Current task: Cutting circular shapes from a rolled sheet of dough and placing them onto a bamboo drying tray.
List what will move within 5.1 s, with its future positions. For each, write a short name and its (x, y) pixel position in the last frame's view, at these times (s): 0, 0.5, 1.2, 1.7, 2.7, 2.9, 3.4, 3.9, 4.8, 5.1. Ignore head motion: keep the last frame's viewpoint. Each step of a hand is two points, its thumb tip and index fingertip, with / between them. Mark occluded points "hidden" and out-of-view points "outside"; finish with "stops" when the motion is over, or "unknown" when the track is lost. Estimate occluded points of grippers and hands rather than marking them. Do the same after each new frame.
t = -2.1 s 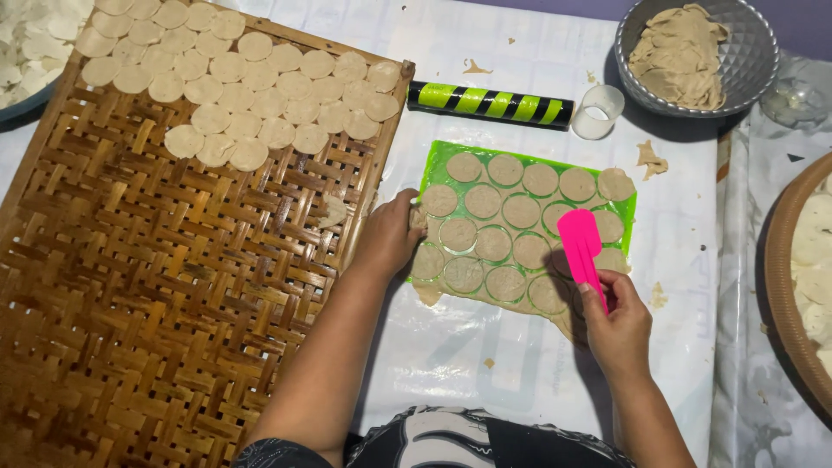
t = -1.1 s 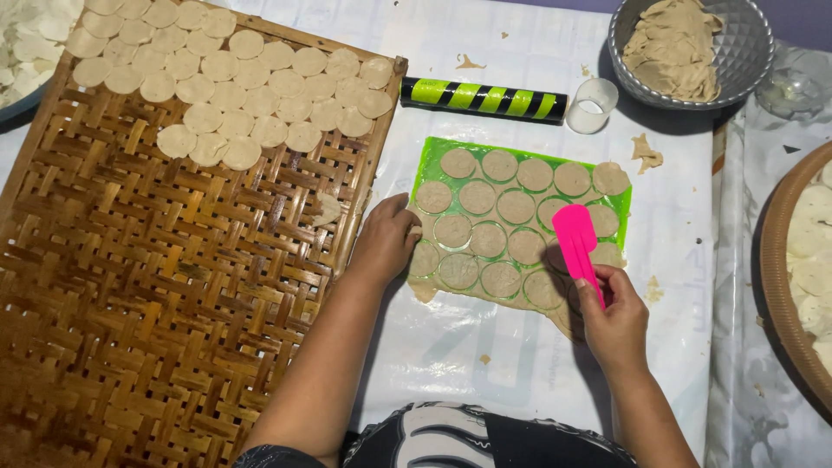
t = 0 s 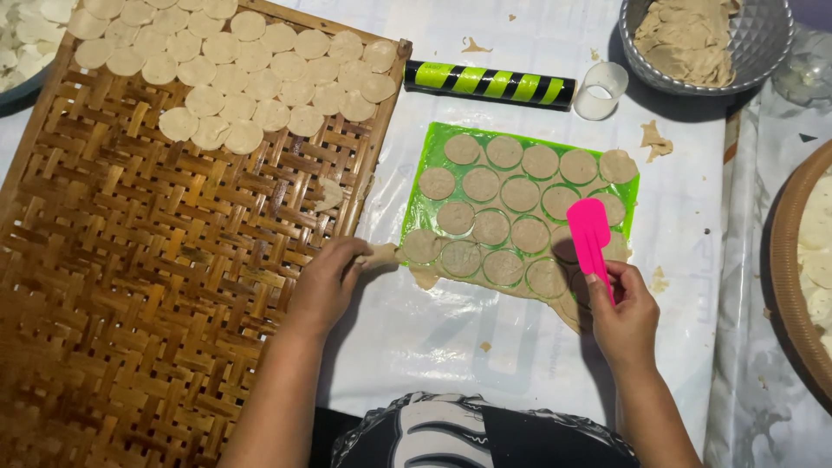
pink spatula: (595, 256) (555, 270) (689, 318) (701, 327) (693, 322) stops
crumpled dough trimming: (378, 256) (416, 287) (440, 296) stops
ragged dough strip: (569, 313) (569, 313) (569, 313) (569, 313) (587, 316) (583, 308) (584, 292) (508, 317) (457, 339) (457, 339)
left hand: (361, 263)/(364, 248) (417, 300)/(397, 248) (463, 334)/(449, 281) (456, 323)/(428, 272) (455, 320)/(429, 276) (454, 321)/(428, 276) (452, 323)/(429, 280) (449, 324)/(422, 276) (431, 321)/(416, 272) (442, 336)/(428, 278)
right hand: (591, 276)/(599, 268) (560, 289)/(563, 275) (690, 333)/(700, 314) (670, 310)/(691, 289) (595, 337)/(606, 319) (600, 315)/(604, 309) (585, 305)/(598, 298) (515, 320)/(518, 311) (496, 290)/(500, 287) (475, 292)/(485, 287)

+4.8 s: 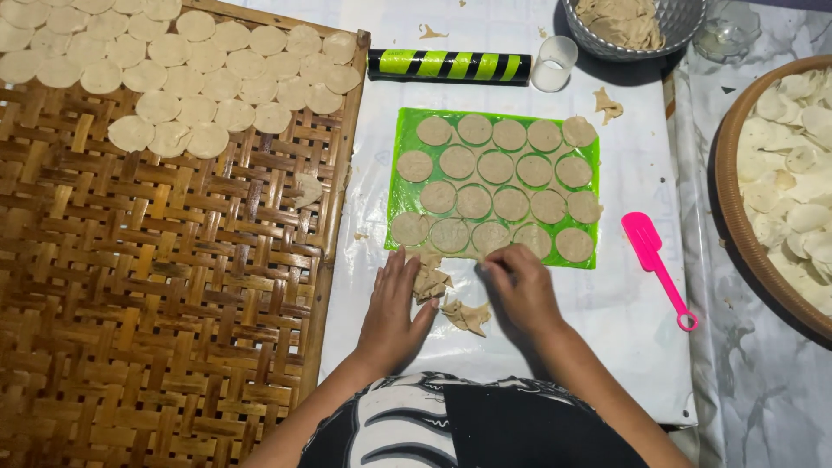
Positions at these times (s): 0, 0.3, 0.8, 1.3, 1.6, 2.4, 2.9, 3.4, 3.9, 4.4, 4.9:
crumpled dough trimming: (430, 281) (430, 281) (430, 281) (419, 270) (411, 263) (444, 275) (645, 121) (629, 98) stops
ragged dough strip: (467, 316) (467, 316) (456, 306) (422, 272) (411, 265) (447, 279) (646, 127) hidden hidden hidden hidden
small dough scrap: hidden hidden hidden hidden hidden hidden hidden hidden (574, 188) (566, 187) (642, 158)
left hand: (435, 301)/(413, 256) (447, 314)/(425, 259) (429, 304)/(410, 254) (400, 272)/(383, 242) (387, 263)/(374, 237) (401, 270)/(388, 246) (387, 248)/(383, 230) (388, 238)/(386, 221) stops
right hand: (493, 261)/(496, 257) (472, 267)/(480, 262) (450, 322)/(451, 286) (424, 306)/(409, 275) (426, 273)/(416, 248) (458, 292)/(450, 264) (639, 133)/(656, 120) (579, 153)/(593, 162) (588, 180)/(592, 182) (568, 187)/(573, 183) (667, 158)/(662, 154)

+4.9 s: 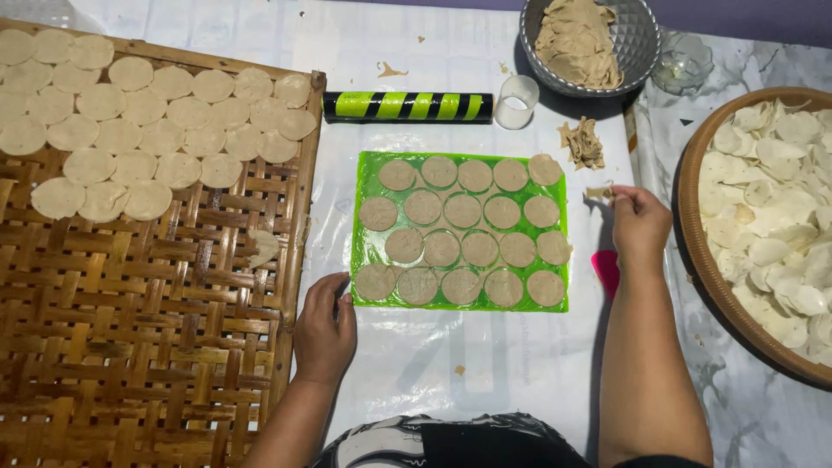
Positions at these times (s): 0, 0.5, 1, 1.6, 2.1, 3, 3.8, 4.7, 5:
small dough scrap: (598, 195) (583, 138) hidden hidden hidden hidden hidden hidden hidden
right hand: (622, 196)/(617, 191) (598, 139)/(597, 133) (520, 188)/(527, 185) (493, 188)/(501, 191) (482, 225)/(488, 219) (510, 227)/(517, 225) (500, 270)/(511, 274) (462, 196)/(465, 194) (455, 191)/(468, 193)

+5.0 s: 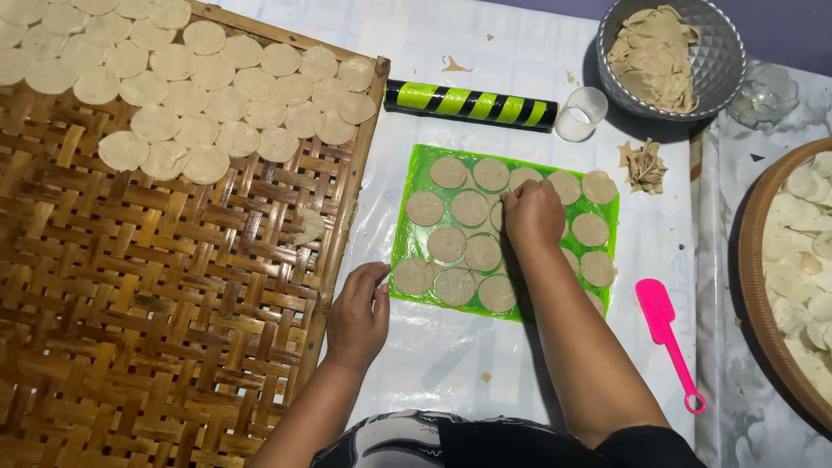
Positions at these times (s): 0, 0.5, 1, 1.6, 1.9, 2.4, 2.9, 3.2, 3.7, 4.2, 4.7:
bunch of thin dough scraps: hidden (496, 253) (478, 185) (503, 219) hidden hidden hidden hidden hidden (508, 212) (504, 208)
left hand: (384, 286)/(384, 267) (383, 287)/(385, 269) (382, 289)/(383, 268) (382, 287)/(384, 267) (383, 287)/(385, 268) (382, 286)/(384, 268) (441, 213)/(451, 199) (475, 183)/(483, 170) (376, 191)/(380, 188) (374, 285)/(381, 279) (378, 285)/(383, 278)
right hand: (504, 196)/(518, 200) (504, 240)/(510, 242) (475, 180)/(478, 174) (500, 211)/(499, 204) (483, 221)/(495, 207) (490, 216)/(494, 212) (490, 217)/(494, 214) (491, 216)/(495, 213) (490, 215)/(496, 213) (511, 196)/(515, 189) (476, 212)/(478, 203)

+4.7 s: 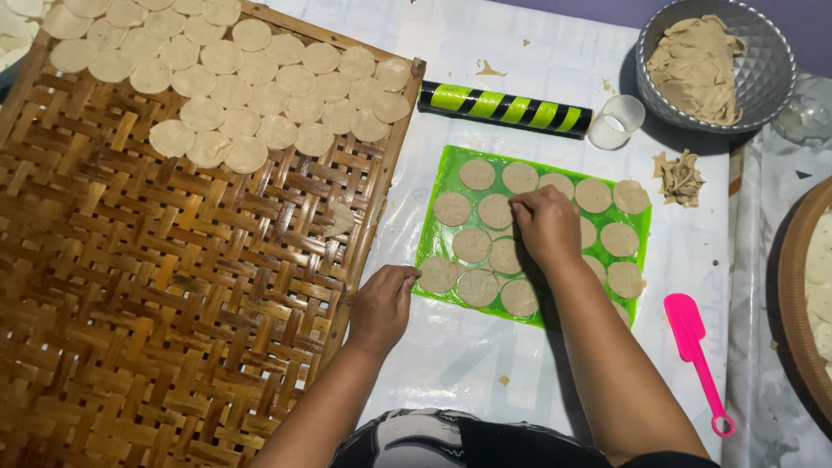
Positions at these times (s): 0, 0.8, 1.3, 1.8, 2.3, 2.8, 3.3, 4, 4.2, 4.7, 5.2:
pink spatula: (698, 356) (698, 356) (698, 356) (698, 356) (698, 356) (698, 356) (698, 356) (697, 342) (688, 346) (678, 365) (658, 350)
bunch of thin dough scraps: (541, 209) (535, 203) (525, 220) (514, 239) (550, 243) (588, 248) (681, 167) hidden hidden hidden hidden
right hand: (511, 212)/(514, 204) (532, 187)/(533, 189) (526, 214)/(526, 212) (507, 231)/(514, 230) (495, 233)/(496, 226) (610, 236)/(601, 233) (711, 163)/(721, 149) (700, 320)/(709, 311) (693, 352)/(694, 322) (679, 378)/(678, 345) (660, 366)/(645, 333)

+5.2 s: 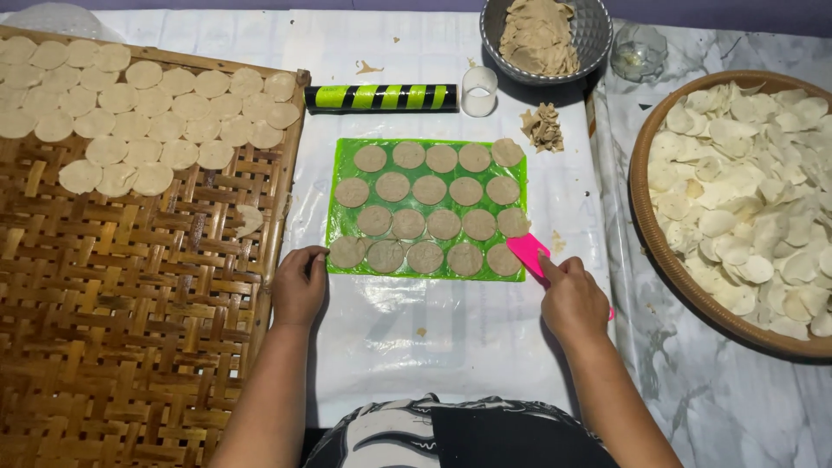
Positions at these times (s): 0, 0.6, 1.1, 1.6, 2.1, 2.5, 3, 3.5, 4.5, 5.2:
pink spatula: (556, 276) (503, 258) (411, 292) (396, 274) (433, 277) (397, 268) (496, 227) (508, 225) (354, 283) (407, 276)
round dough disc: (514, 222) (469, 227) (382, 275) (86, 181) (55, 142) (51, 136) stops
round dough disc: (503, 190) (503, 190) (503, 190) (503, 190) (503, 190) (503, 190) (503, 190) (503, 190) (316, 249) (143, 203)
left hand: (319, 256)/(323, 251) (391, 260)/(406, 252) (374, 264)/(378, 260) (84, 174)/(85, 164) (52, 134)/(51, 128) (53, 137)/(3, 108) (290, 235)/(286, 206) (331, 270)/(335, 246) (296, 247)/(302, 241) (132, 205)/(126, 197)
right hand: (554, 286)/(539, 262) (521, 272)/(498, 245) (439, 306)/(406, 278) (443, 284)/(415, 268) (459, 288)/(451, 276) (448, 286)/(421, 267) (515, 253)/(516, 228) (522, 244)/(514, 224) (401, 301)/(375, 274) (459, 299)/(432, 270)

